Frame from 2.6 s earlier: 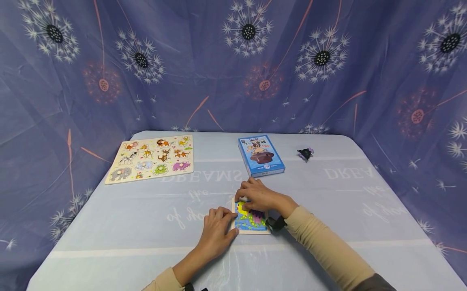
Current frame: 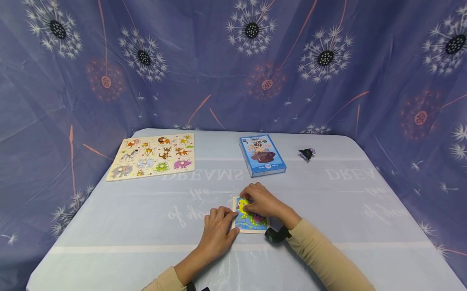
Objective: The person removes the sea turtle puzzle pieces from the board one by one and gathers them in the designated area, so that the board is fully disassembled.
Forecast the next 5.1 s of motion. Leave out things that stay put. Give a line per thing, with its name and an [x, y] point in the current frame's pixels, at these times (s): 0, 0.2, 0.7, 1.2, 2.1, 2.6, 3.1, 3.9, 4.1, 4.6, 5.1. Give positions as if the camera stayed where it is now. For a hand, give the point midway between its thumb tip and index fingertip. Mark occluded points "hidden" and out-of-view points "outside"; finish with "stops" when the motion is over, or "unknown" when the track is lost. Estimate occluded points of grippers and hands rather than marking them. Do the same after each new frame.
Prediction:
blue and yellow puzzle piece with turtle face: [242, 204] [242, 204] [242, 204] [244, 203] [245, 202] [268, 197] [285, 197] stops
right hand: [242, 205] [243, 206] [243, 207] [243, 207] [247, 204] [270, 198] [288, 198] stops

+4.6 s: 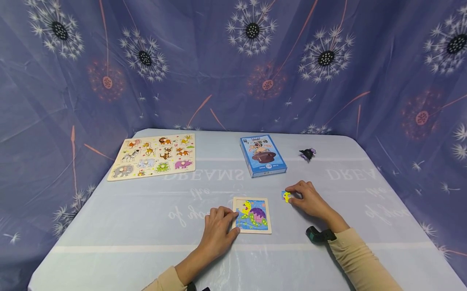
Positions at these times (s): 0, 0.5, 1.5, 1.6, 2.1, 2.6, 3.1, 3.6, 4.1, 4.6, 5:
left hand: [239, 223] [248, 224] stops
right hand: [289, 198] [289, 198] [287, 196] [285, 196] [265, 201] [252, 204] [249, 207] stops

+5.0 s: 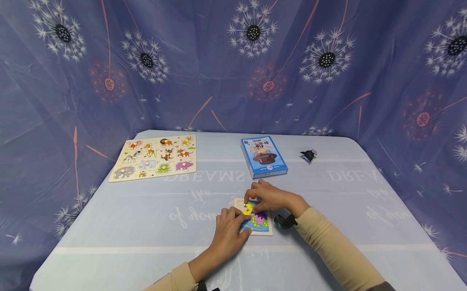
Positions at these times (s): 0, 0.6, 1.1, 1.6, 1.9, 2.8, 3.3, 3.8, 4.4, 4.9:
yellow and blue puzzle edge piece: [251, 205] [251, 204] [251, 204] [251, 206] [251, 205] [292, 197] [299, 197] stops
right hand: [250, 210] [249, 208] [253, 208] [252, 208] [253, 207] [295, 198] [304, 199] stops

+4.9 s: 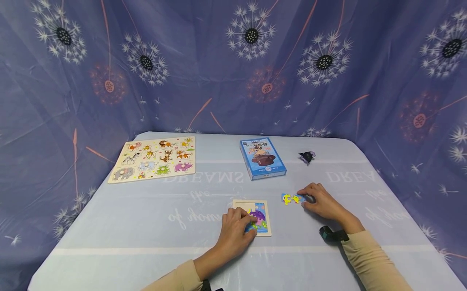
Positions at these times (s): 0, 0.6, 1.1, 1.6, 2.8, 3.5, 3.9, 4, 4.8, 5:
right hand: [303, 201] [301, 200] [281, 201] [262, 207] [258, 212] stops

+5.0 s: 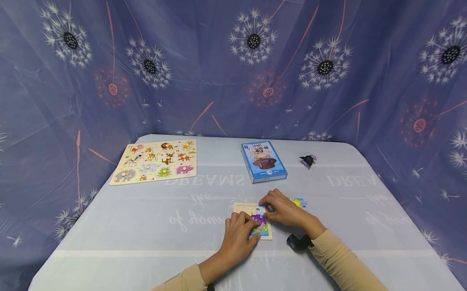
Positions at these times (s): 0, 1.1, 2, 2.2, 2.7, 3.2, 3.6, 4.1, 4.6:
blue and purple puzzle corner piece: [261, 209] [287, 203] [314, 204] stops
left hand: [261, 232] [261, 232] [261, 232] [261, 232] [260, 232] [260, 232] [259, 231] [247, 224] [236, 221]
right hand: [262, 213] [289, 203] [318, 205] [318, 204] [318, 205] [318, 204] [315, 203] [298, 207] [275, 214]

